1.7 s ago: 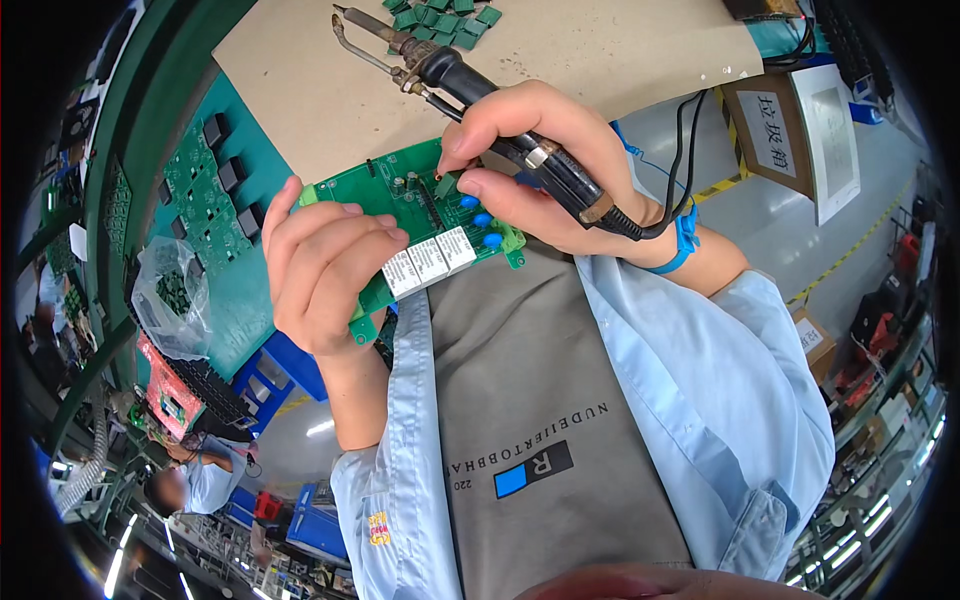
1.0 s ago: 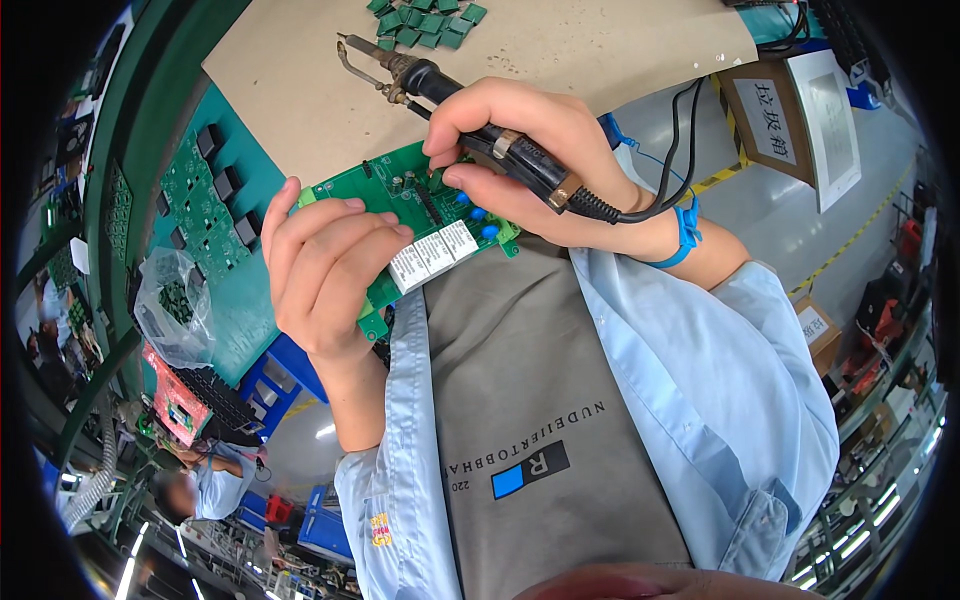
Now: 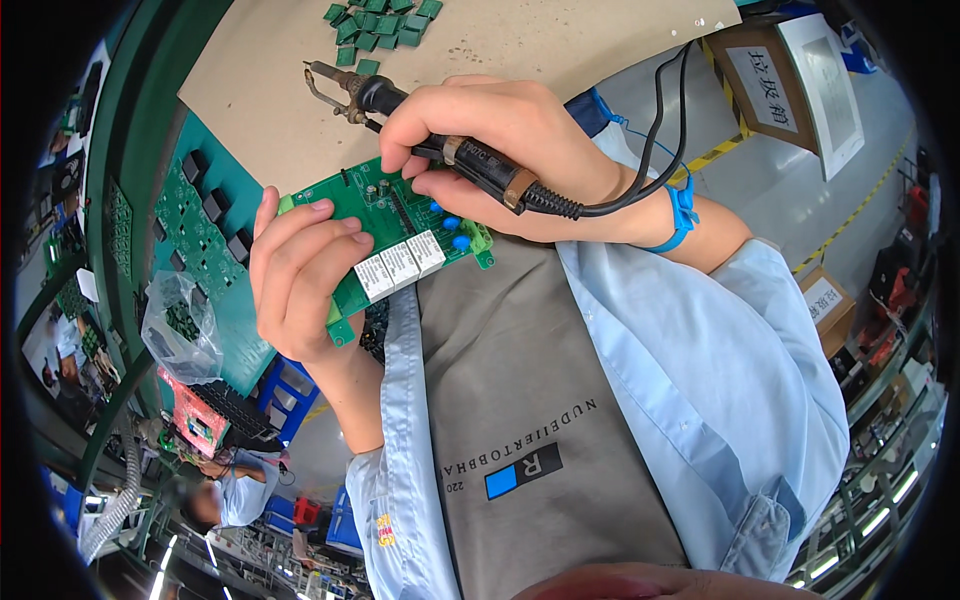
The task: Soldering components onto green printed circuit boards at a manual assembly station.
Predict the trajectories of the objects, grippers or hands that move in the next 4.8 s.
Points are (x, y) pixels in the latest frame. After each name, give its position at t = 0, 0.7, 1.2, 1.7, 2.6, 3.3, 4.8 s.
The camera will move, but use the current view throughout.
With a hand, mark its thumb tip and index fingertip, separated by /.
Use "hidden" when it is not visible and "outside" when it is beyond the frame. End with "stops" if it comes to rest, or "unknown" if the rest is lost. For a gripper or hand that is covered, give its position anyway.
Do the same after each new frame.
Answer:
green circuit board with white relays: (382, 237) hidden hidden hidden (383, 226) (378, 220) (348, 230)
black soldering iron: (447, 144) (446, 148) (450, 150) (449, 148) (447, 140) (438, 119) outside
right hand: (444, 177)/(409, 161) (443, 180)/(407, 165) (449, 187)/(416, 172) (443, 184)/(416, 167) (439, 176)/(428, 162) (431, 161)/(403, 140) (419, 153)/(385, 146)

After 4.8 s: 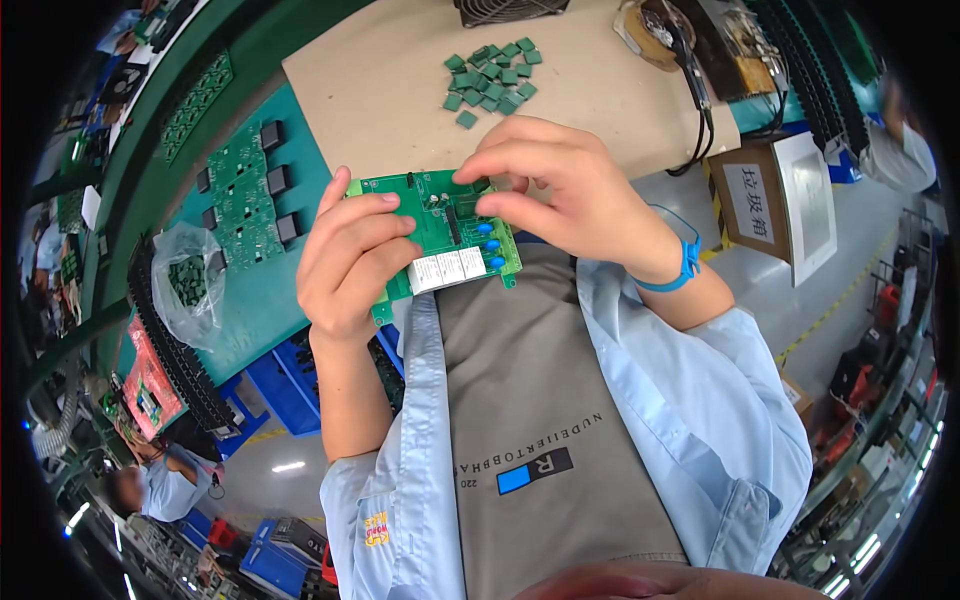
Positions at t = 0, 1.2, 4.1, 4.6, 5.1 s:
right hand: (502, 198)/(484, 183) (482, 207)/(473, 202) (487, 207)/(477, 207) (485, 212)/(473, 209) (483, 215)/(474, 210)

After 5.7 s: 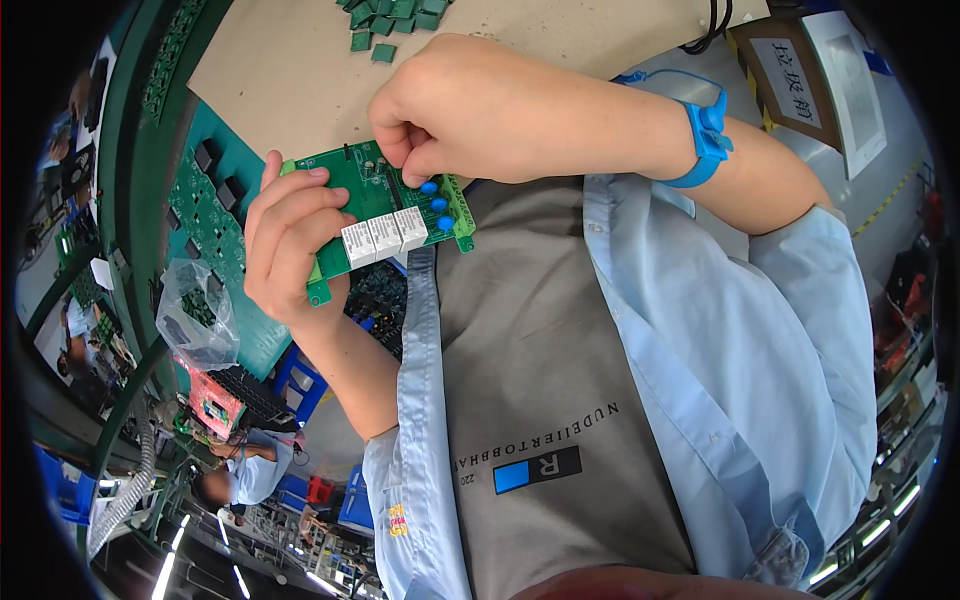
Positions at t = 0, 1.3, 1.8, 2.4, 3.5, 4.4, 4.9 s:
green circuit board with white relays: (375, 211) (368, 184) (386, 175) (350, 171) (279, 164) (320, 151) (318, 156)
black soldering iron: hidden outside outside outside outside (471, 109) (464, 118)
left hand: (359, 204)/(349, 214) (393, 229)/(356, 172) (381, 199)/(352, 156) (362, 179)/(353, 157) (281, 179)/(260, 153) (311, 159)/(298, 127) (316, 157)/(307, 122)
right hand: (432, 157)/(426, 151) (447, 94)/(390, 120) (453, 102)/(365, 115) (523, 48)/outside outside (490, 160)/(475, 86) unknown

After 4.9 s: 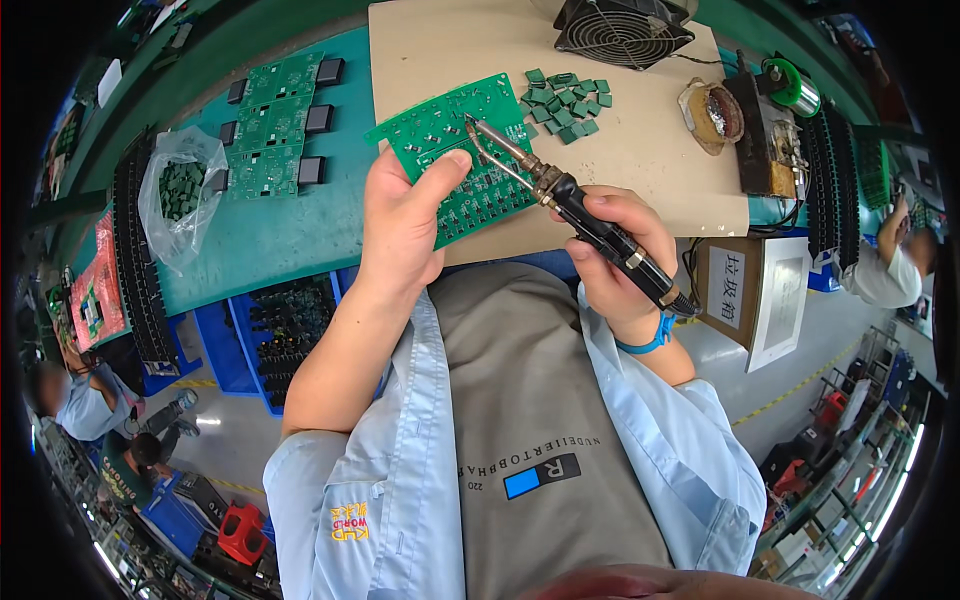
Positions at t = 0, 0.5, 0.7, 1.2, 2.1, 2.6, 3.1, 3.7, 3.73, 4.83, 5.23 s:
green circuit board with white relays: (456, 159) (456, 161) (453, 160) (444, 154) (451, 157) (451, 157) (423, 142) (472, 128) (474, 127) (494, 136) (502, 145)
black soldering iron: (592, 215) (581, 216) (581, 215) (588, 220) (581, 220) (580, 219) (653, 200) (719, 193) (721, 191) stops
left hand: (459, 159)/(467, 131) (462, 160)/(466, 132) (458, 162)/(459, 133) (444, 156)/(445, 127) (446, 156)/(453, 131) (449, 156)/(454, 130) (435, 161)/(417, 125) (446, 149)/(471, 113) (447, 149)/(473, 113) (478, 152)/(507, 135) (484, 164)/(514, 146)

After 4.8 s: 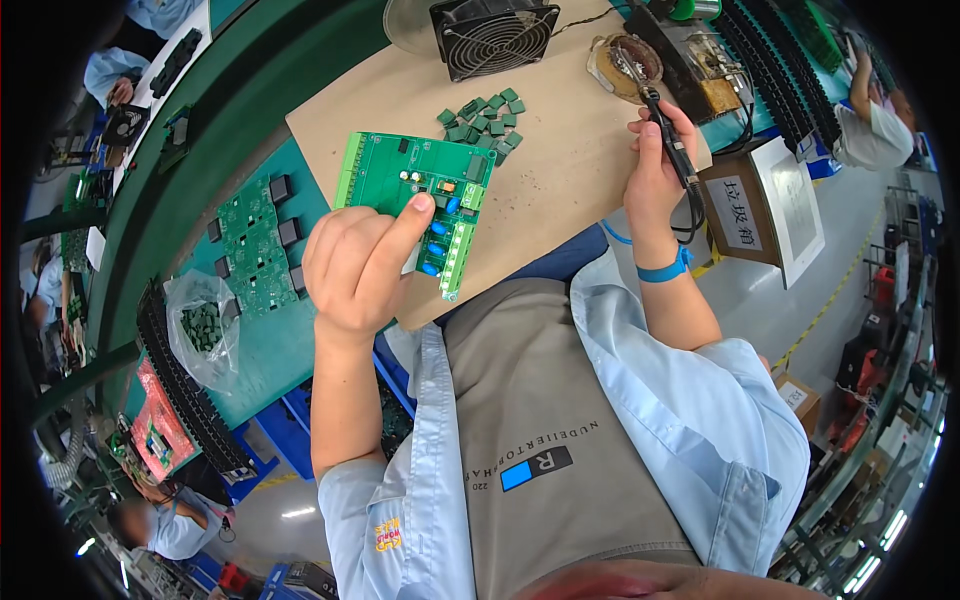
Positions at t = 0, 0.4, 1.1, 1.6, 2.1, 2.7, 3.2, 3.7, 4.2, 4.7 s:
green circuit board with white relays: (415, 202) (425, 206) (372, 267) (385, 257) (366, 264) (368, 273) (378, 276) (351, 246) (285, 242) (298, 224)
black soldering iron: (663, 127) (661, 129) hidden hidden hidden (704, 125) (689, 125) (674, 125) (670, 115) (667, 120)
left hand: (412, 219)/(422, 199) (423, 226)/(434, 204) (394, 266)/(392, 254) (404, 257)/(405, 244) (387, 262)/(386, 248) (389, 274)/(391, 262) (396, 282)/(397, 266) (350, 271)/(348, 236) (274, 267)/(275, 238) (283, 246)/(289, 220)
right hand: (647, 125)/(659, 105) (645, 127)/(658, 107) (671, 139)/(669, 112) (687, 136)/(679, 111) (697, 143)/(686, 117) (713, 147)/(700, 125) (695, 158)/(691, 134) (673, 137)/(676, 106) (668, 135)/(673, 103) (666, 139)/(671, 105)

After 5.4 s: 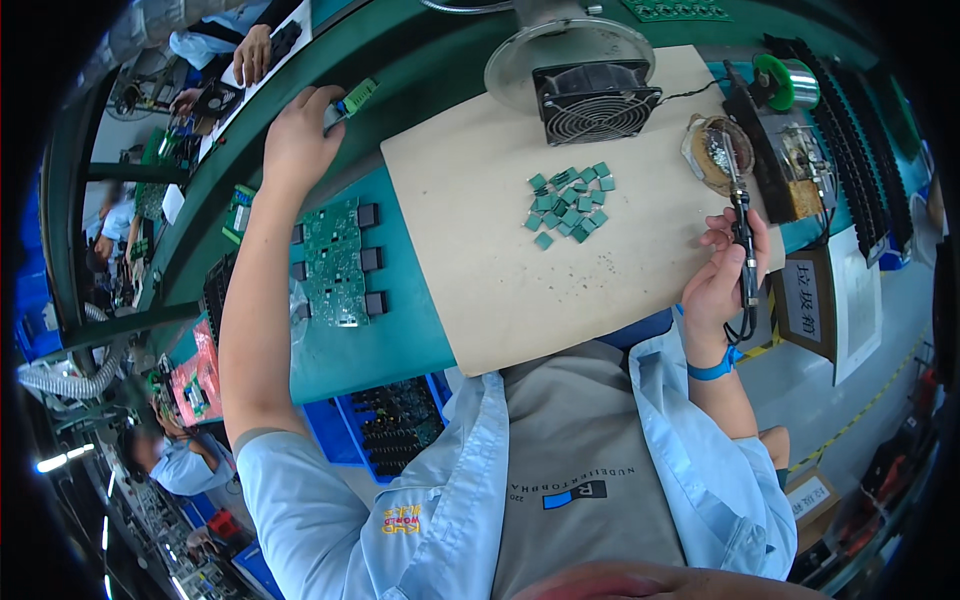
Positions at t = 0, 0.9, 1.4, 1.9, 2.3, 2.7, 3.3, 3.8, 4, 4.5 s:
green circuit board with white relays: (350, 103) (373, 80) (384, 76) (391, 74) (382, 72) (382, 72) hidden hidden hidden hidden
black soldering iron: (741, 217) (736, 238) (736, 240) (734, 239) (733, 239) (736, 226) (728, 246) (728, 240) (722, 242) (643, 218)
green circuit board with white relays: (240, 213) (240, 213) (240, 213) (240, 213) (256, 192) (265, 181) (257, 147) (380, 271) (435, 287) (486, 300)
left hand: (329, 128)/(340, 93) (383, 97)/(361, 74) (381, 94)/(376, 66) (377, 105)/(381, 73) (296, 140)/(295, 131) (277, 190)/(252, 182) (259, 172)/(256, 153) (303, 304)/(378, 229) (357, 313)/(407, 256) (438, 306)/(456, 268)
right hand: (737, 245)/(748, 210) (726, 244)/(740, 211) (726, 245)/(738, 212) (724, 242)/(737, 211) (723, 244)/(737, 212) (730, 241)/(741, 207) (712, 241)/(732, 210) (712, 241)/(729, 211) (705, 240)/(717, 211) (614, 235)/(624, 212)

